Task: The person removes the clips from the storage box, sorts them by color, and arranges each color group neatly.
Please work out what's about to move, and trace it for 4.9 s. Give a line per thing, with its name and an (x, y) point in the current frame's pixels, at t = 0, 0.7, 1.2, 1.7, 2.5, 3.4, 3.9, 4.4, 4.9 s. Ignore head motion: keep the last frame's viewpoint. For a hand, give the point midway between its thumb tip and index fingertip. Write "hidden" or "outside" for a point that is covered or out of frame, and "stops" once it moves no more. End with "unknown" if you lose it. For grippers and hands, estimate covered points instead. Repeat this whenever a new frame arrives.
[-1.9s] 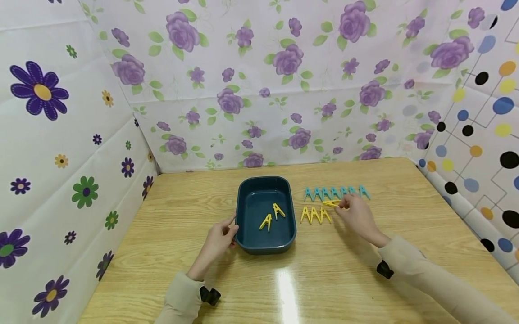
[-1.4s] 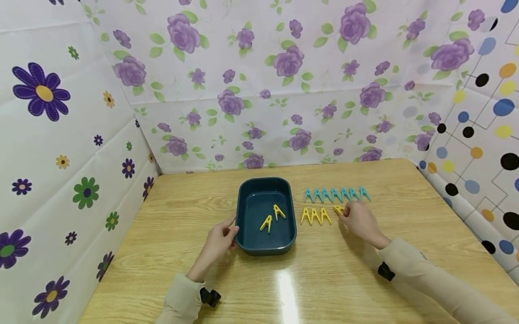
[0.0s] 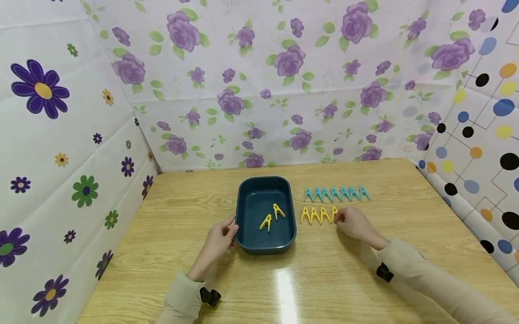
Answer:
yellow clothespin: (277, 211) (277, 211) (277, 211) (277, 211) (277, 211) (275, 211) (271, 211) (268, 210) (269, 202)
right hand: (332, 221) (329, 205) (317, 201) (305, 200) (279, 204) (267, 209) (270, 214) (266, 211) (268, 203)

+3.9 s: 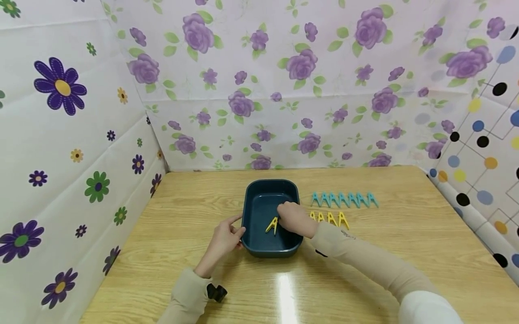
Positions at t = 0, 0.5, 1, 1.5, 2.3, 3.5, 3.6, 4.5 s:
yellow clothespin: (278, 213) (275, 213) (277, 205) (288, 203) (322, 202) (355, 216) (354, 216) hidden
left hand: (241, 219) (242, 218) (242, 219) (242, 218) (242, 219) (242, 225) (242, 225) (243, 231)
right hand: (277, 217) (273, 213) (275, 206) (285, 204) (316, 204) (348, 217) (347, 216) (325, 205)

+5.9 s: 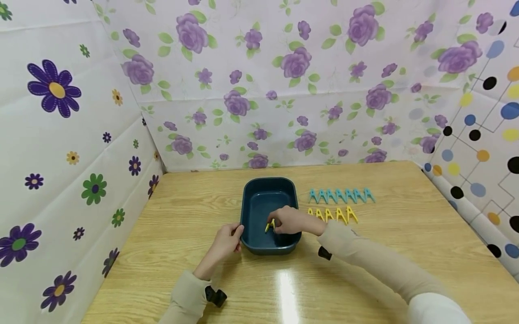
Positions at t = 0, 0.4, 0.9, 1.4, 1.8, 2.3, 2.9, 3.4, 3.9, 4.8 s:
yellow clothespin: (271, 224) (273, 225) (273, 226) (276, 214) (284, 201) (306, 196) (336, 199) (352, 205) (360, 210) (360, 212)
right hand: (268, 225) (269, 230) (272, 224) (274, 216) (281, 203) (300, 198) (330, 203) (344, 208) (354, 213) (358, 215)

